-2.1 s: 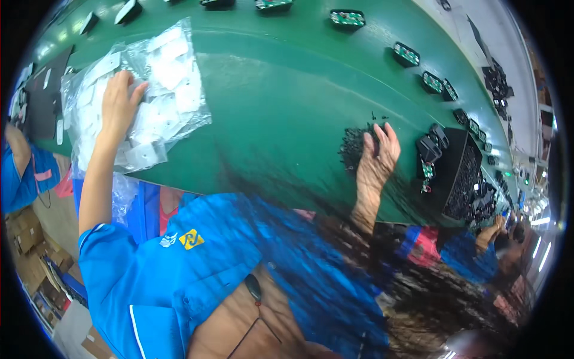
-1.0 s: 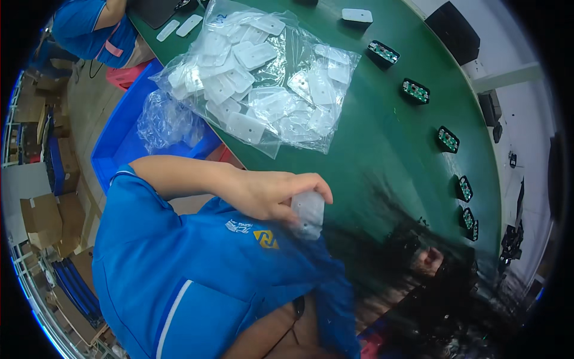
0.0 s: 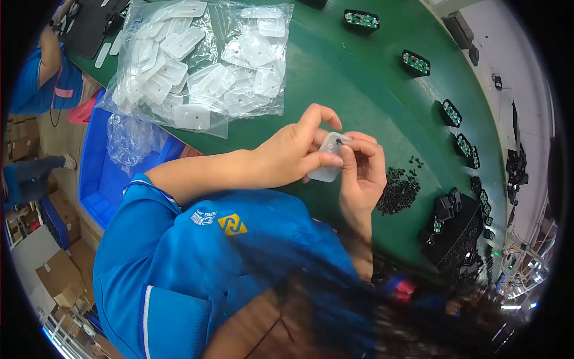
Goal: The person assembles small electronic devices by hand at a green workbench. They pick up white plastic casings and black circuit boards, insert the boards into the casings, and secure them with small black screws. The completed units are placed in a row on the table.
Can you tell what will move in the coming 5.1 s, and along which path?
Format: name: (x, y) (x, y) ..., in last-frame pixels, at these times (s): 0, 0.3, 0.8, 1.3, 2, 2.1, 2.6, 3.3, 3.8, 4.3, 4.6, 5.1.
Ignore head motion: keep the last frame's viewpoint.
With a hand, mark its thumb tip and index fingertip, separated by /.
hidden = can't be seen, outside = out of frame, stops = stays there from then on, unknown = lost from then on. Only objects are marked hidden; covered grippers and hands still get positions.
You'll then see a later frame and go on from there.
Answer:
white plastic cover: (329, 157) (341, 141) (348, 137) (355, 142) (346, 151) (347, 154) (352, 154) (314, 102) (323, 128) (341, 119) (347, 133) (348, 116)
black housing with circuit board: (314, 2) hidden hidden hidden hidden hidden hidden outside (384, 113) (386, 145) (382, 133) (343, 130)
small black pin: (339, 142) (354, 132) (340, 144) (340, 148) (339, 152) (340, 154) (333, 137) (323, 115) hidden hidden hidden hidden
left hand: (332, 162)/(334, 129) (329, 149)/(335, 141) (329, 148)/(336, 141) (333, 147)/(339, 140) (330, 154)/(329, 149) (331, 155)/(330, 150) (338, 156)/(338, 148) (321, 101)/(321, 97) (331, 132)/(331, 107) (325, 143)/(337, 111) (325, 130)/(357, 108) (310, 130)/(341, 113)
right hand: (344, 149)/(346, 143) (353, 140)/(359, 136) (344, 153)/(350, 154) (340, 151)/(346, 157) (343, 163)/(351, 156) (352, 160)/(364, 151) (344, 159)/(356, 156) outside (397, 117)/(403, 109) (385, 156)/(397, 135) (379, 149)/(393, 128) (355, 145)/(357, 122)

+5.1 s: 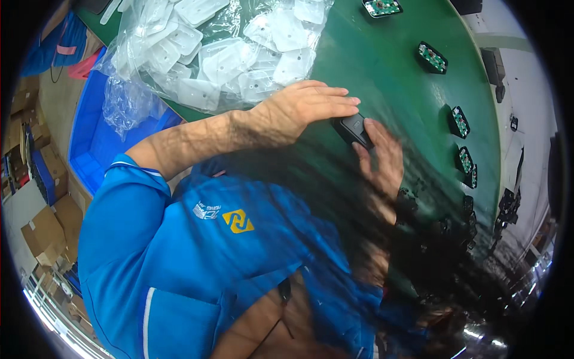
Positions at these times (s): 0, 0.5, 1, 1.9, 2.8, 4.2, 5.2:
white plastic cover: (360, 115) (366, 98) (372, 80) outside outside outside hidden
black housing with circuit board: (353, 129) (358, 124) (380, 71) outside outside outside hidden
black housing with circuit board: (382, 7) (382, 7) (382, 7) (392, 21) (412, 163) (420, 230) (444, 219)
left hand: (317, 120)/(354, 110) (328, 134)/(355, 114) (362, 73)/(364, 64) outside (387, 152)/(408, 124) (386, 219)/(422, 182) (229, 24)/(232, 0)
right hand: (360, 143)/(367, 122) (362, 137)/(368, 118) (375, 76)/(378, 63) (385, 40)/(410, 23) (402, 152)/(421, 148) (417, 215)/(421, 202) (433, 204)/(435, 203)

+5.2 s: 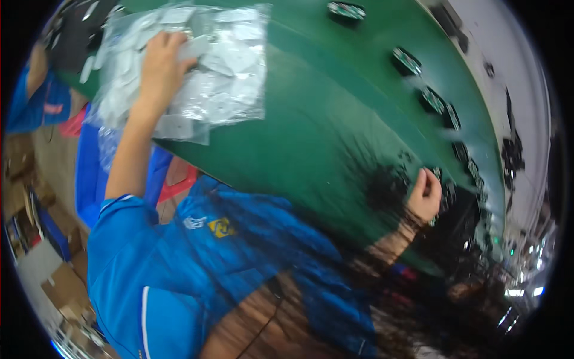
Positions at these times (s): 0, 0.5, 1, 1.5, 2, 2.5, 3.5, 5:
white plastic cover: (193, 49) (291, 139) (349, 156) (341, 154) (336, 170) (348, 150) (351, 155) (314, 137)
black housing with circuit board: (346, 12) (346, 12) (346, 12) (346, 12) hidden hidden hidden (386, 103)
small black pin: hidden hidden (378, 156) (355, 159) (348, 164) (342, 157) (346, 157) (315, 131)
left hand: (187, 59)/(184, 38) (280, 142)/(298, 128) (346, 163)/(357, 147) (333, 167)/(342, 158) (338, 168)/(347, 158) (331, 158)/(336, 151) (336, 158)/(337, 156) (308, 163)/(311, 129)
right hand: (423, 171)/(426, 170) (402, 157)/(408, 155) (380, 157)/(382, 152) (353, 164)/(356, 162) (352, 168)/(357, 166) (346, 164)/(354, 164) (360, 163)/(378, 152) (391, 92)/(399, 96)

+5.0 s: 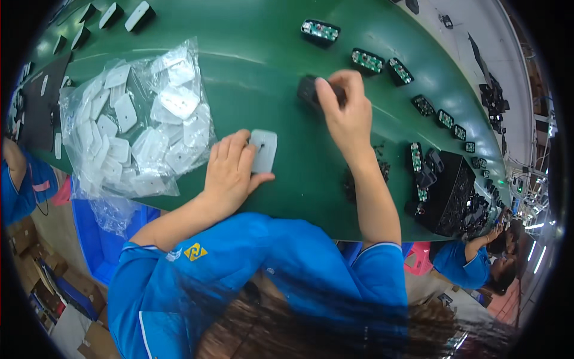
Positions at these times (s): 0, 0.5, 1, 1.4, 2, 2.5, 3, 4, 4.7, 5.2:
white plastic cover: (262, 151) (280, 152) hidden hidden hidden (272, 46) (258, 36) (230, 17) stops
white plastic cover: hidden hidden hidden hidden hidden hidden hidden (140, 103) (290, 185) (315, 197)
black housing with circuit board: (320, 93) (339, 132) (268, 157) (270, 155) (284, 138) hidden hidden (230, 27) stops
small black pin: (261, 145) (287, 142) hidden hidden hidden hidden hidden hidden hidden hidden
small black pin: hidden hidden hidden hidden hidden hidden hidden hidden (327, 164) (323, 178)
left hand: (265, 177)/(255, 146) (264, 154)/(283, 135) (240, 155)/(265, 134) (253, 162)/(273, 139) (272, 134)/(275, 110) (258, 34)/(257, 46) (225, 6)/(215, 22) (147, 116)/(134, 104) (291, 175)/(295, 160) (315, 181)/(317, 175)
right hand: (318, 83)/(332, 81) (341, 134)/(351, 114) (296, 156)/(289, 134) (296, 156)/(285, 137) (283, 138)/(290, 109) (302, 92)/(325, 61) (375, 134)/(374, 120) (369, 163)/(373, 164) (331, 162)/(334, 165) (323, 184)/(329, 179)

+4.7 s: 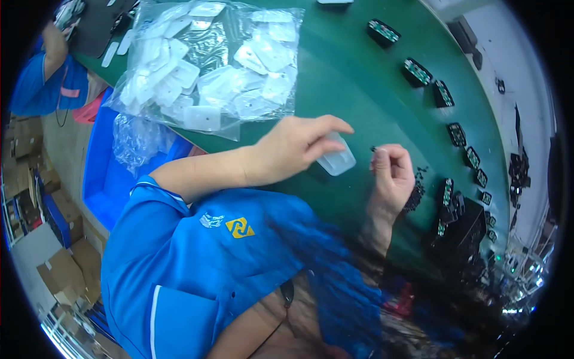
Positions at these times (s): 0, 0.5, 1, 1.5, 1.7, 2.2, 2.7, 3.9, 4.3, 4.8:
white plastic cover: (335, 155) (351, 178) (366, 156) (372, 156) (369, 158) (366, 167) (336, 110) (336, 113) (336, 113) (338, 122)
black housing with circuit board: (383, 32) (383, 32) (383, 32) (383, 32) (383, 32) (383, 32) (383, 32) (380, 161) (367, 175) (394, 153)
small black pin: (373, 149) (366, 161) (360, 157) (363, 159) (365, 162) (350, 133) (335, 108) (337, 114) (337, 114) (349, 122)
left hand: (338, 146)/(347, 134) (356, 162)/(360, 159) (349, 152)/(354, 148) (357, 162)/(359, 154) (356, 163)/(354, 157) (355, 170)/(355, 166) (326, 95)/(326, 94) (360, 174)/(382, 134) (348, 178)/(369, 144) (339, 146)/(339, 103)
right hand: (376, 149)/(378, 154) (363, 167)/(371, 164) (361, 162)/(367, 167) (365, 160)/(369, 165) (364, 167)/(378, 164) (361, 173)/(375, 171) (375, 96)/(392, 85) (380, 164)/(387, 159) (369, 183)/(377, 168) (391, 161)/(400, 150)

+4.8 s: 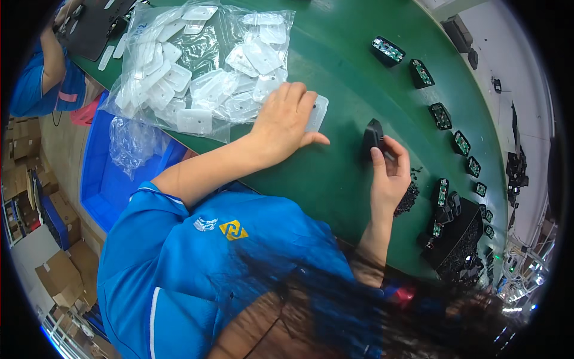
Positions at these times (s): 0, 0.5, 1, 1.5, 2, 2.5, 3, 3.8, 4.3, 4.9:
white plastic cover: (316, 113) (335, 122) (340, 118) (345, 113) (351, 108) (339, 10) (331, 4) stops
white plastic cover: hidden hidden hidden hidden hidden hidden hidden (242, 56) (283, 90) (368, 174)
black housing with circuit board: (373, 140) (368, 132) (335, 123) (339, 126) (353, 98) (344, 51) (333, 12) stops
small black pin: (326, 112) (337, 119) hidden hidden hidden hidden hidden hidden hidden hidden
left hand: (320, 137)/(317, 95) (315, 129)/(352, 108) (298, 128)/(331, 111) (309, 142)/(332, 115) (341, 106)/(343, 91) (332, 7)/(323, 11) outside (242, 59)/(242, 42) (262, 91)/(278, 69) (364, 181)/(373, 172)
right hand: (373, 150)/(382, 138) (370, 149)/(380, 128) (347, 135)/(344, 114) (347, 135)/(342, 115) (348, 110)/(355, 88) (400, 88)/(405, 79) (418, 118)/(417, 106) (433, 189)/(435, 185) (406, 177)/(409, 179) (377, 179)/(382, 171)

